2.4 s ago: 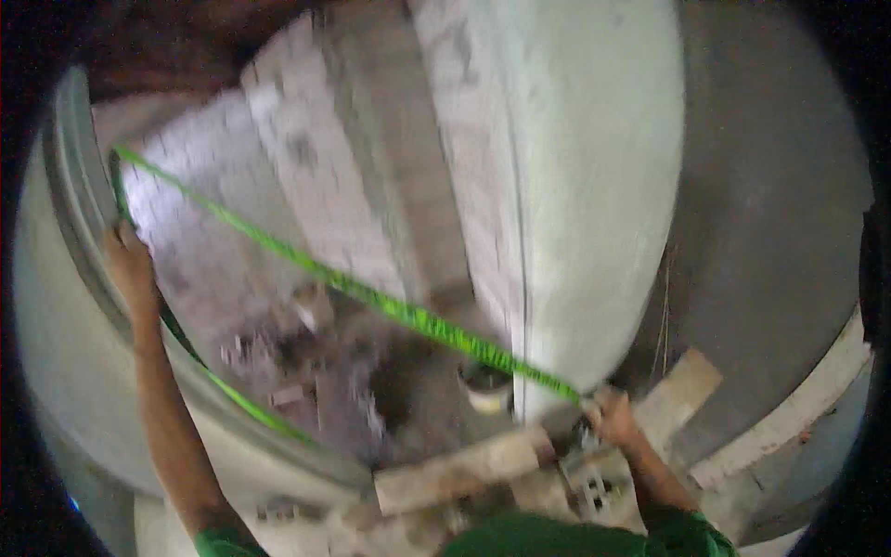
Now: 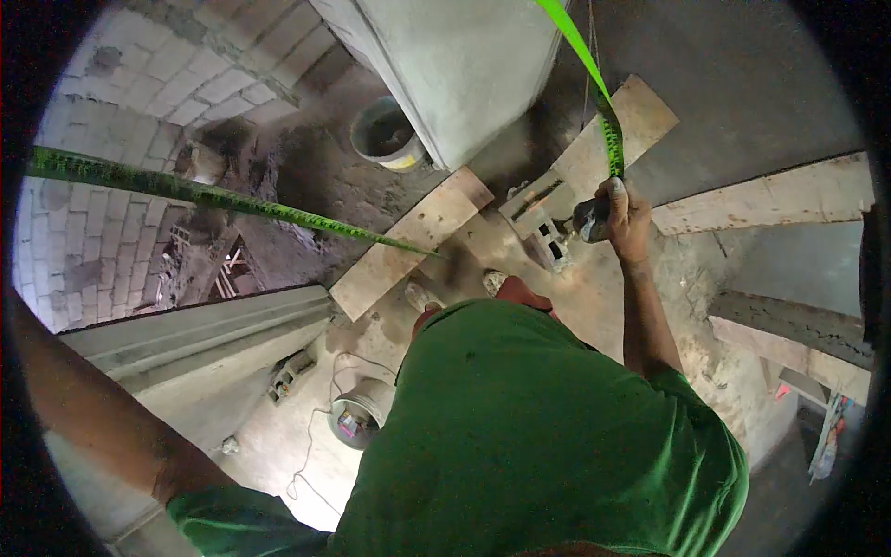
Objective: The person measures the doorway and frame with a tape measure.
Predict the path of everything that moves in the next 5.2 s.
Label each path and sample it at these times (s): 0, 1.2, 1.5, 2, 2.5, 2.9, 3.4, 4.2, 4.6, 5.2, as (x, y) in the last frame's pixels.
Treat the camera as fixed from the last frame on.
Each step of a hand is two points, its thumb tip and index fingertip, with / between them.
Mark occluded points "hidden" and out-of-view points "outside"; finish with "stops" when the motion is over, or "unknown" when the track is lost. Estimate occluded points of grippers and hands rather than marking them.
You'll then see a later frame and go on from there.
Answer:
green tape measure with dark case: (592, 220) (486, 194) (382, 84) (526, 110) (675, 332) (635, 419) (605, 504) outside (725, 552) (751, 550)
right hand: (617, 183)/(603, 196) (634, 136)/(621, 141) (641, 100)/(632, 110) (654, 189)/(645, 193) (670, 293)/(663, 296) (641, 388)/(631, 392) (600, 480)/(591, 477) (656, 542)/(651, 538) (697, 544)/(692, 541) (735, 542)/(732, 539)

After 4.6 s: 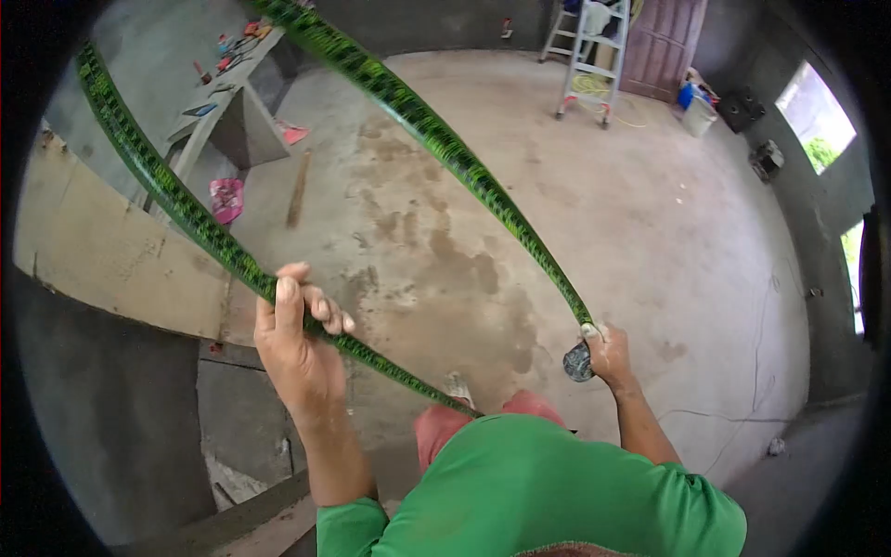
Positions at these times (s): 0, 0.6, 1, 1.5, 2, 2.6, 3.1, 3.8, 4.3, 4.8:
green tape measure with dark case: (579, 362) (448, 58) (390, 12) (306, 5) (290, 0) (257, 9) (234, 33) hidden hidden outside
left hand: (285, 274)/(302, 259) (265, 30)/(274, 31) (270, 1)/(275, 2) outside/(295, 2) outside (250, 5)/(251, 7) (228, 26)/(223, 33) (252, 12)/(251, 8) outside outside
right hand: (581, 324)/(582, 331) (467, 97)/(470, 108) (397, 34)/(399, 40) outside outside (279, 2)/(275, 3) (289, 31)/(290, 34) (245, 42)/(245, 43) (239, 58)/(240, 58) (236, 69)/(236, 71)

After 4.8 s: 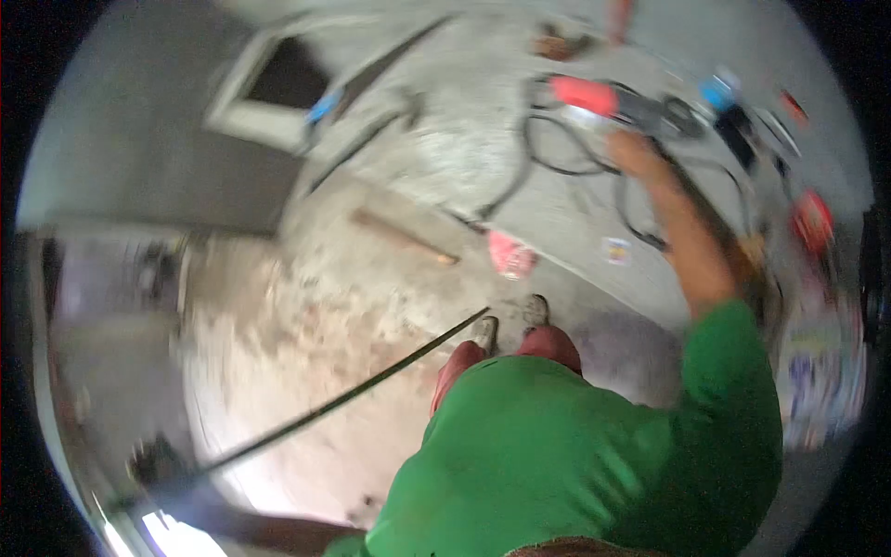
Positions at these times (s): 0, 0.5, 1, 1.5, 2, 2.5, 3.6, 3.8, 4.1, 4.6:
green tape measure with dark case: (157, 464) (162, 490) (173, 512) outside outside outside outside outside outside outside
left hand: (142, 454)/(139, 444) (144, 502)/(137, 485) (168, 526)/(159, 516) outside outside outside outside outside outside outside
right hand: (611, 147)/(612, 147) (634, 128)/(634, 116) (296, 222)/(308, 205) (221, 298)/(227, 291) (185, 364)/(189, 360) (244, 330)/(246, 326) (200, 442)/(201, 438) (210, 412)/(211, 410) (222, 417)/(221, 414) (204, 506)/(204, 502)

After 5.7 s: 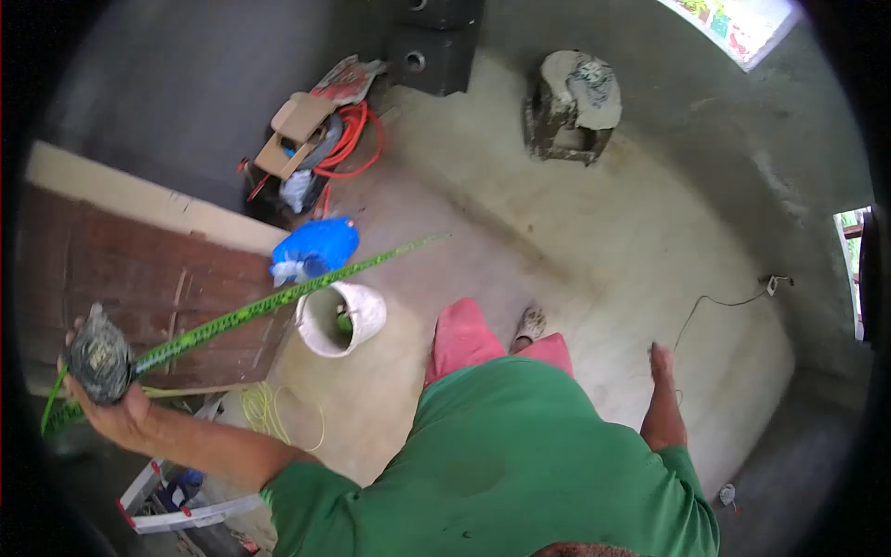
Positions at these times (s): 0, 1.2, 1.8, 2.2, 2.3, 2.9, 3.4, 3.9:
green tape measure with dark case: (102, 358) (581, 195) (748, 451) (754, 470) (767, 439) (831, 356) (796, 488) hidden
plastic stool covered with a printed white cloth: (574, 104) (563, 53) (575, 72) (574, 82) (575, 86) (589, 103) (673, 146) (696, 393)
left hand: (70, 372)/(67, 341) (400, 141)/(323, 216) (725, 344)/(700, 367) (781, 471)/(764, 486) (793, 439)/(778, 451) (848, 353)/(845, 363) (805, 492)/(801, 499) unknown
right hand: (652, 342)/(649, 352) (599, 93)/(600, 103) (592, 104)/(587, 111) (594, 92)/(588, 99) (593, 94)/(586, 100) (598, 94)/(592, 95) (710, 150)/(694, 147) (768, 377)/(753, 366)

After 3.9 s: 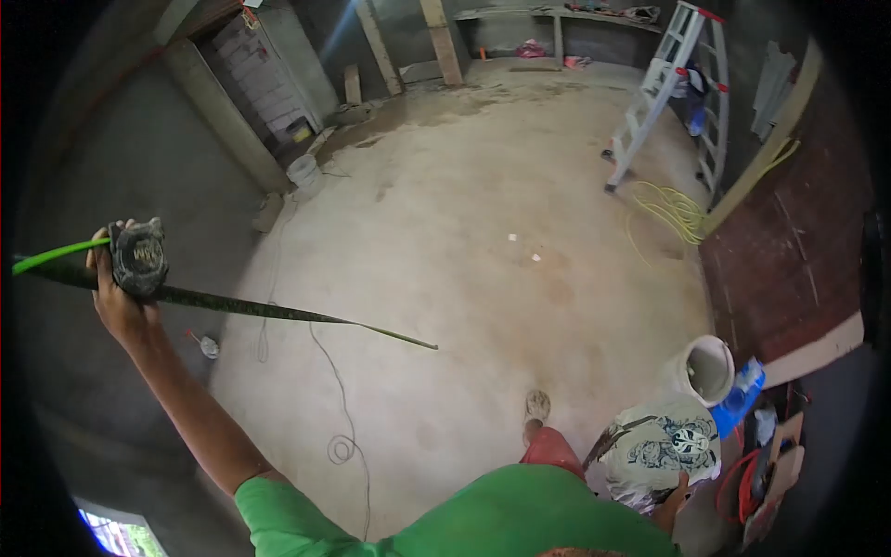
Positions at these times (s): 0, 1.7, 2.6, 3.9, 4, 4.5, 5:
green tape measure with dark case: (139, 258) (407, 30) (385, 20) (567, 39) (554, 28) (530, 12) outside
plastic stool covered with a printed white cloth: (659, 453) (517, 24) (464, 12) (468, 28) (467, 26) (467, 24) (444, 17)
left hand: (103, 251)/(108, 229) (406, 30)/(407, 32) (377, 22)/(380, 23) (551, 41)/(557, 45) (539, 30)/(546, 34) (522, 13)/(526, 17) outside
right hand: (690, 489)/(683, 485) (544, 30)/(545, 39) (487, 4)/(489, 12) (493, 21)/(492, 28) (491, 19)/(490, 27) (492, 18)/(492, 29) outside

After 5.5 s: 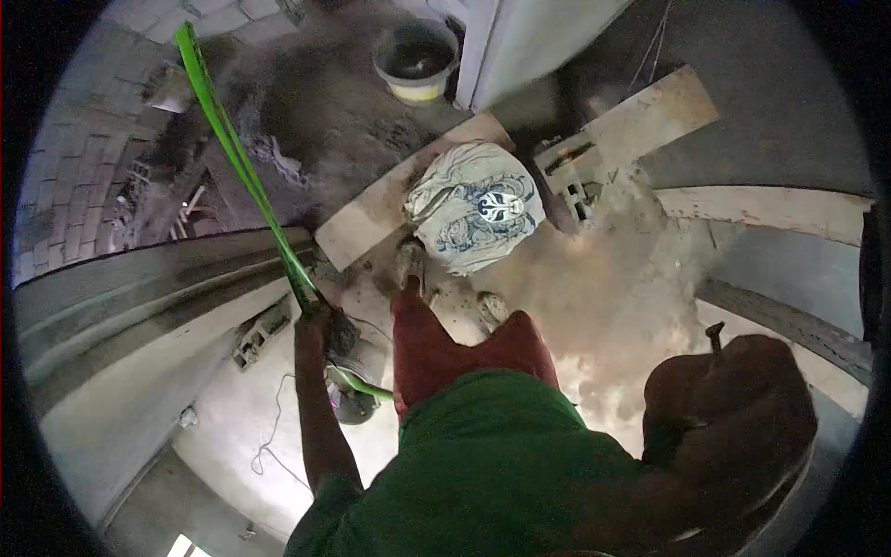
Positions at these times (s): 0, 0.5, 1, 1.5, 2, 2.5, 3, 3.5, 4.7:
green tape measure with dark case: (338, 336) (269, 273) (258, 231) (280, 201) (275, 152) outside outside hidden hidden
left hand: (324, 309)/(330, 307) (261, 248)/(268, 249) (255, 204)/(257, 206) (300, 165)/(312, 158) (255, 43)/(271, 60) unknown
right hand: (645, 508)/(627, 495) (482, 358)/(481, 352) (435, 290)/(445, 261) (278, 162)/(286, 140) (325, 48)/(341, 45) outside unknown

